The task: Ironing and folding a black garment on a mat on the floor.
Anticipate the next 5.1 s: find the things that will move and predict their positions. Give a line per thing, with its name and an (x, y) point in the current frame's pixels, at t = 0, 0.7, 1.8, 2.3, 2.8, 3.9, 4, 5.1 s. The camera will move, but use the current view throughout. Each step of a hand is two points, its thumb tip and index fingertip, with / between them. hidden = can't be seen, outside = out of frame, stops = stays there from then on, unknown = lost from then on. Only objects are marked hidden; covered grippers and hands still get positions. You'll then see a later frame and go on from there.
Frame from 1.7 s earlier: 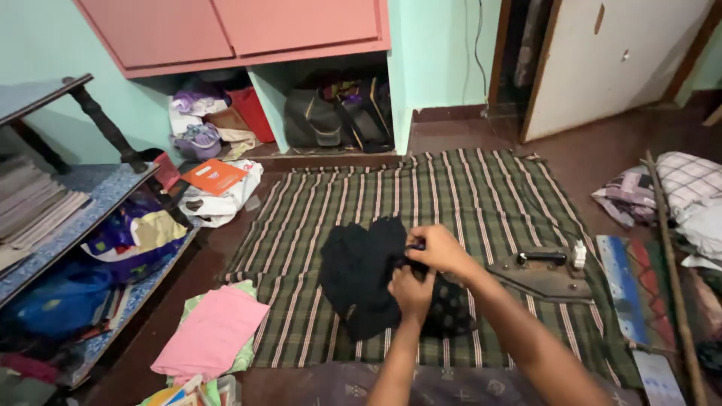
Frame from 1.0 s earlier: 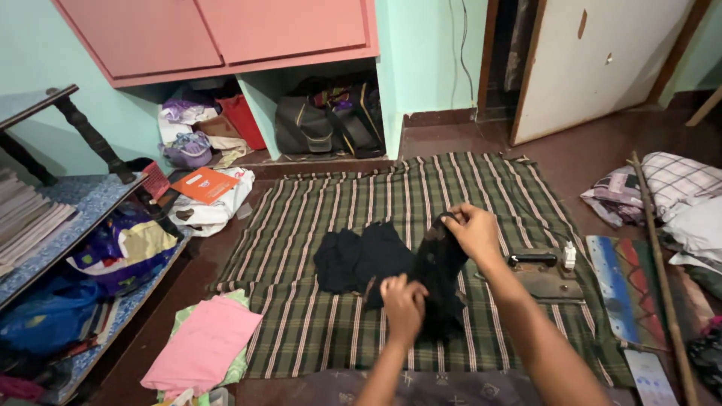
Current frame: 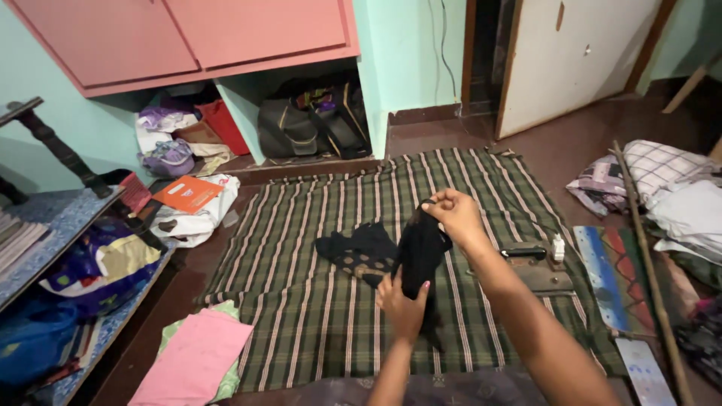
black garment with gold pattern: (408, 255) (425, 259) (400, 274) (429, 306) (411, 293) (422, 296) (417, 295) (403, 288)
left hand: (432, 283)/(404, 263) (347, 266)/(348, 256) (319, 326)/(315, 313) (333, 331)/(331, 337) (390, 238)/(391, 224) (442, 333)/(435, 321) (440, 325)/(431, 316) (445, 323)/(432, 309)
right hand: (425, 206)/(431, 204) (486, 200)/(491, 191) (496, 287)/(493, 279) (514, 345)/(515, 347) (498, 361)/(499, 362) (504, 367)/(506, 353) (504, 359)/(504, 354) (495, 336)/(497, 332)

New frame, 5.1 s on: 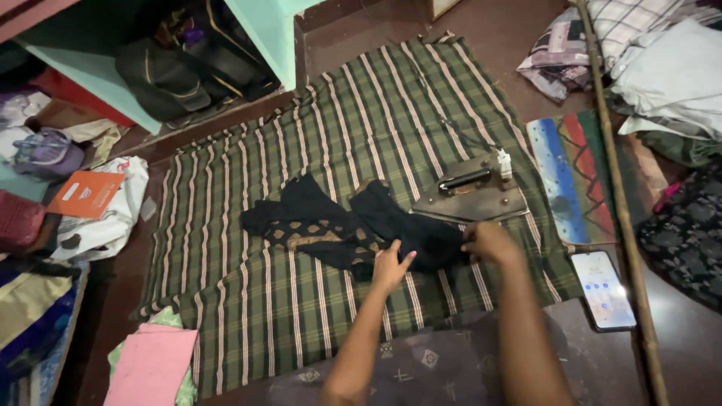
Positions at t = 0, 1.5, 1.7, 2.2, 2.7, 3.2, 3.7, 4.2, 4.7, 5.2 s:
black garment with gold pattern: (363, 231) (338, 258) (271, 254) (178, 272) (316, 277) (309, 277) (320, 276) (347, 269) (361, 277) (379, 269)
left hand: (415, 252)/(399, 241) (309, 247)/(322, 237) (244, 247)/(220, 230) (174, 309)/(163, 307) (357, 252)/(346, 245) (383, 267)/(373, 260) (380, 274)/(366, 268) (314, 256)/(313, 250) (374, 283)/(361, 271) (375, 277)/(368, 268)
right hand: (465, 250)/(466, 244) (408, 200)/(386, 184) (324, 196)/(312, 188) (273, 201)/(244, 191) (456, 183)/(451, 168) (397, 256)/(398, 245) (405, 250)/(395, 241) (410, 242)/(402, 231) (410, 221)/(399, 211) (434, 208)/(429, 200)

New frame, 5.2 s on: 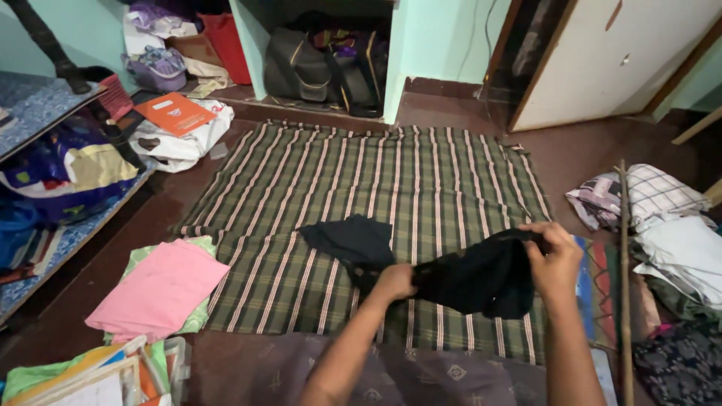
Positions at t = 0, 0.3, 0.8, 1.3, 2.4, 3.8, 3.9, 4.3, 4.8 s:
black garment with gold pattern: (438, 277) (429, 248) (381, 220) (389, 275) (383, 263) (412, 256) (408, 220) (378, 209) (373, 283)
left hand: (414, 289)/(410, 280) (354, 228)/(352, 226) (314, 236)/(316, 232) (351, 297)/(347, 300) (372, 283)/(376, 279) (325, 209)/(324, 212) (313, 165)/(315, 166) (311, 241)/(313, 237) (313, 303)/(312, 308)
right hand: (530, 241)/(532, 232) (531, 234)/(528, 224) (505, 262)/(499, 256) (485, 332)/(476, 325) (500, 283)/(510, 288) (491, 244)/(494, 236) (493, 213)/(496, 203) (500, 257)/(488, 248) (459, 345)/(454, 335)

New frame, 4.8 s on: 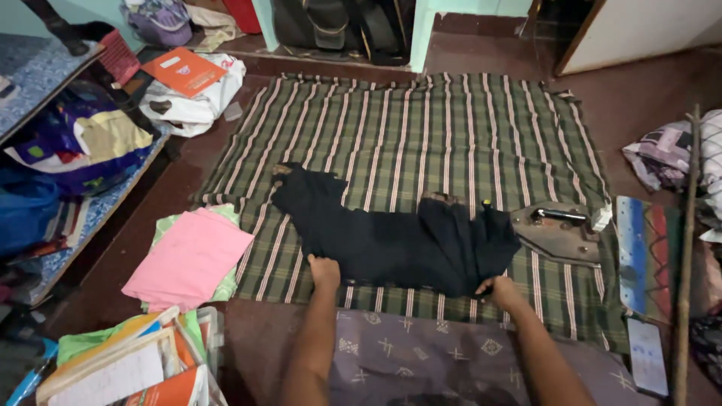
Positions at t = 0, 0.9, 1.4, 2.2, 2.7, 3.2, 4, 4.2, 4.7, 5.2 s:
black garment with gold pattern: (393, 242) (372, 247) (374, 241) (361, 254) (365, 248) (383, 246) (388, 247) (389, 251) (387, 256) (403, 268)
left hand: (332, 265)/(331, 269) (443, 244)/(442, 242) (434, 224)/(439, 216) (347, 261)/(326, 258) (357, 262)/(332, 257) (377, 266)/(346, 244) (384, 265)/(383, 253) (455, 306)/(451, 290) (414, 292)/(418, 288) (319, 265)/(283, 271)
right hand: (483, 302)/(478, 292) (442, 266)/(452, 253) (423, 276)/(424, 259) (450, 264)/(448, 260) (435, 258)/(456, 255) (489, 262)/(491, 270) (512, 274)/(527, 283) (513, 276)/(531, 285) (528, 276)/(540, 273) (386, 254)/(385, 243)

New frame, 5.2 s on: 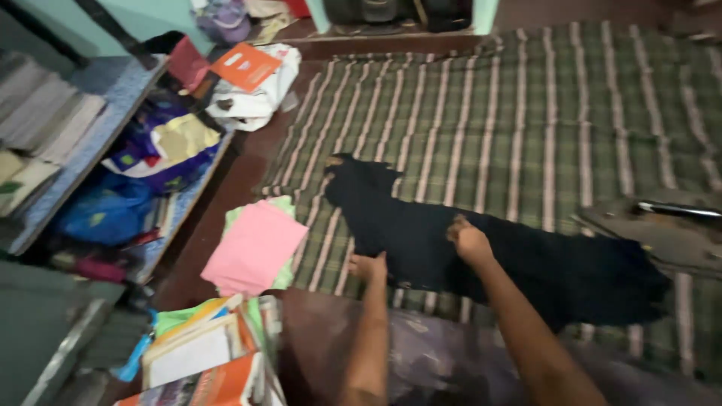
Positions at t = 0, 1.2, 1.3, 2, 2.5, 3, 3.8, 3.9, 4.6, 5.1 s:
black garment with gold pattern: (474, 257) (442, 244) (430, 248) (426, 240) (434, 232) (428, 241) (435, 243) (436, 241) (446, 242) (440, 249)
left hand: (384, 251)/(348, 256) (344, 225)/(313, 229) (353, 222)/(309, 235) (513, 301)/(497, 292) (502, 300)/(497, 296) (512, 302)/(494, 279) (538, 290)/(535, 272) (550, 289)/(548, 265) (589, 269)/(587, 236) (487, 300)/(484, 267)
right hand: (454, 242)/(453, 230) (382, 219)/(377, 200) (413, 223)/(407, 205) (579, 282)/(578, 260) (578, 270)/(582, 262) (559, 276)/(556, 258) (575, 255)/(594, 253) (572, 256)/(594, 254) (593, 259)/(604, 264) (570, 274)/(579, 257)

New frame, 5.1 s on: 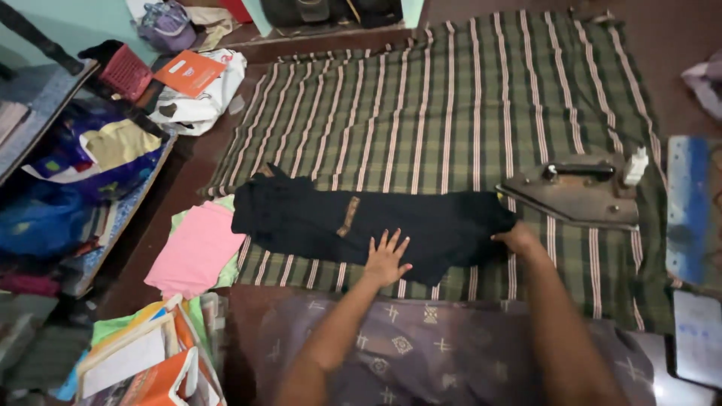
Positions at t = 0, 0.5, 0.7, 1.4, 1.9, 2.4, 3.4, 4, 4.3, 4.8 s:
black garment with gold pattern: (372, 227) (339, 230) (337, 228) (333, 225) (331, 227) (333, 223) (359, 225) (404, 229) (396, 222) (401, 215)
left hand: (411, 267)/(408, 237) (367, 222)/(389, 233) (395, 229)/(380, 223) (400, 243)/(397, 211) (417, 265)/(425, 262) (420, 279)/(428, 267) (463, 272)/(471, 257) (400, 261)/(399, 245) (358, 239)/(352, 231) (325, 209)/(324, 219)
right hand: (490, 238)/(498, 222) (398, 239)/(403, 222) (429, 243)/(430, 235) (426, 285)/(437, 254) (433, 290)/(439, 266) (441, 280)/(443, 271) (466, 223)/(470, 197) (450, 214)/(463, 196) (374, 260)/(373, 234) (334, 226)/(335, 204)

